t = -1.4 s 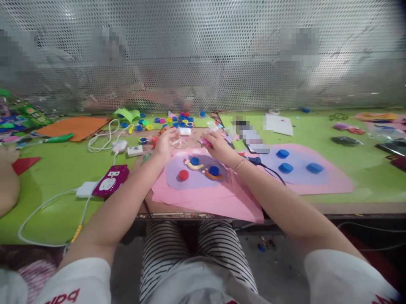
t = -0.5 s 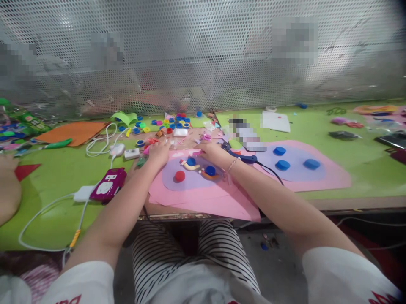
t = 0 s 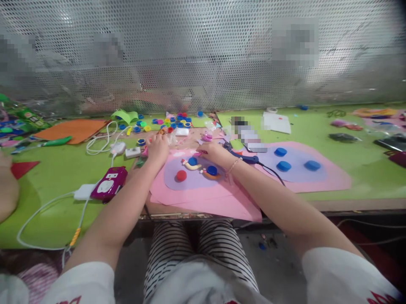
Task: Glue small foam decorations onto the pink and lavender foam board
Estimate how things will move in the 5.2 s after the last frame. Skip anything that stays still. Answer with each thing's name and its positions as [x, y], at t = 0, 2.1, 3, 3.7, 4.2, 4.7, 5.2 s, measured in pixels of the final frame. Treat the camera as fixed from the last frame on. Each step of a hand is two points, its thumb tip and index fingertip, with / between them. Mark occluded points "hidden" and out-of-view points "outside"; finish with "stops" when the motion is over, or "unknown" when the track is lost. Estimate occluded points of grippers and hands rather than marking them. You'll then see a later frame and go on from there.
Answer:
small clear bag of white clay: [173, 144] [187, 149] [189, 150] [193, 154] [193, 152] [192, 150] [192, 148]
left hand: [164, 144]/[166, 140] [189, 155]/[188, 148] [190, 153]/[190, 146] [194, 156]/[197, 151] [193, 156]/[194, 149] [195, 155]/[199, 147] [192, 153]/[192, 143]
right hand: [202, 154]/[196, 152] [196, 153]/[186, 144] [193, 154]/[190, 150] [194, 158]/[195, 157] [195, 154]/[191, 151] [197, 150]/[196, 152] [208, 131]/[209, 132]

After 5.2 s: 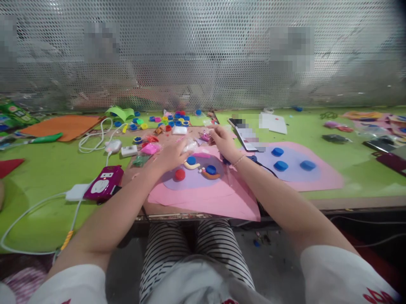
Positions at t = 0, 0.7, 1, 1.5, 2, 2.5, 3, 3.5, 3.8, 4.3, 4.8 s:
small clear bag of white clay: [190, 147] [191, 150] [192, 153] [190, 145] [190, 145] [191, 151] [190, 152] [174, 140] [181, 143] [188, 148] hidden
left hand: [191, 152]/[191, 142] [191, 153]/[195, 143] [190, 155]/[194, 150] [186, 147]/[187, 141] [189, 149]/[190, 142] [192, 154]/[192, 145] [190, 154]/[192, 147] [175, 146]/[173, 136] [180, 148]/[178, 132] [190, 148]/[192, 136] [196, 159]/[196, 142]
right hand: [208, 130]/[208, 131] [195, 152]/[193, 151] [194, 157]/[197, 157] [200, 138]/[204, 141] [202, 143]/[193, 142] [196, 145]/[196, 152] [194, 146]/[199, 154] [203, 133]/[207, 138] [205, 140]/[201, 136] [194, 148]/[192, 144] [189, 152]/[195, 155]

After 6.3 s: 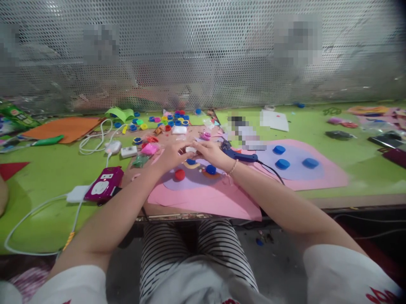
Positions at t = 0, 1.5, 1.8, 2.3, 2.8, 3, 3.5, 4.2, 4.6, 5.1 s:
small clear bag of white clay: [190, 149] [189, 146] [186, 146] [182, 144] [177, 143] stops
left hand: [193, 154]/[195, 146] [195, 147]/[192, 151] [197, 148]/[194, 154] [194, 148]/[192, 155] [172, 130]/[172, 135] [172, 133]/[174, 133] stops
right hand: [191, 145]/[190, 150] [193, 150]/[192, 147] [191, 153]/[194, 152] [192, 153]/[194, 155] [203, 132]/[201, 135] [201, 134]/[199, 136] [199, 142]/[196, 139] [198, 139]/[202, 140] [200, 137]/[203, 136] [202, 134]/[207, 135]

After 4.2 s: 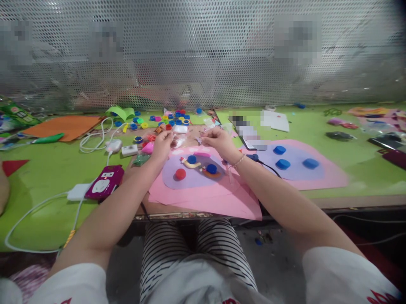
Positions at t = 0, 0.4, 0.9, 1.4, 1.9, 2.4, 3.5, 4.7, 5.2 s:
right hand: [199, 138]/[203, 139] [201, 136]/[204, 135] [203, 133]/[208, 134] [204, 132]/[211, 135] [200, 139]/[200, 136] [199, 138]/[202, 137] [197, 141]/[199, 140] [199, 136]/[202, 140] [198, 139]/[203, 140]

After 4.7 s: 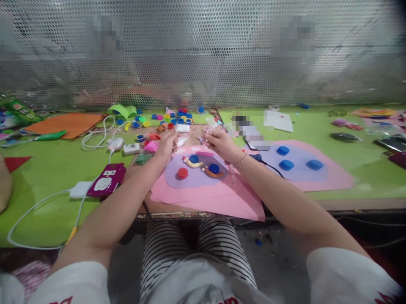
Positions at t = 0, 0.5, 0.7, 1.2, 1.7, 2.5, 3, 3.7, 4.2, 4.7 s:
pink clay strip: [205, 153] [205, 153] [205, 153] [205, 153] [205, 153] [205, 153] [203, 153] [196, 148] stops
left hand: [179, 132]/[179, 137] [179, 133]/[179, 137] [179, 133]/[178, 137] [178, 133]/[179, 137] [179, 133]/[179, 136] [178, 135]/[179, 137] [181, 138]/[182, 139] [194, 146]/[193, 145] [193, 143]/[192, 145] unknown
right hand: [202, 136]/[205, 139] [201, 138]/[205, 139] [200, 140]/[205, 140] [201, 145]/[202, 141] [199, 145]/[202, 141] unknown

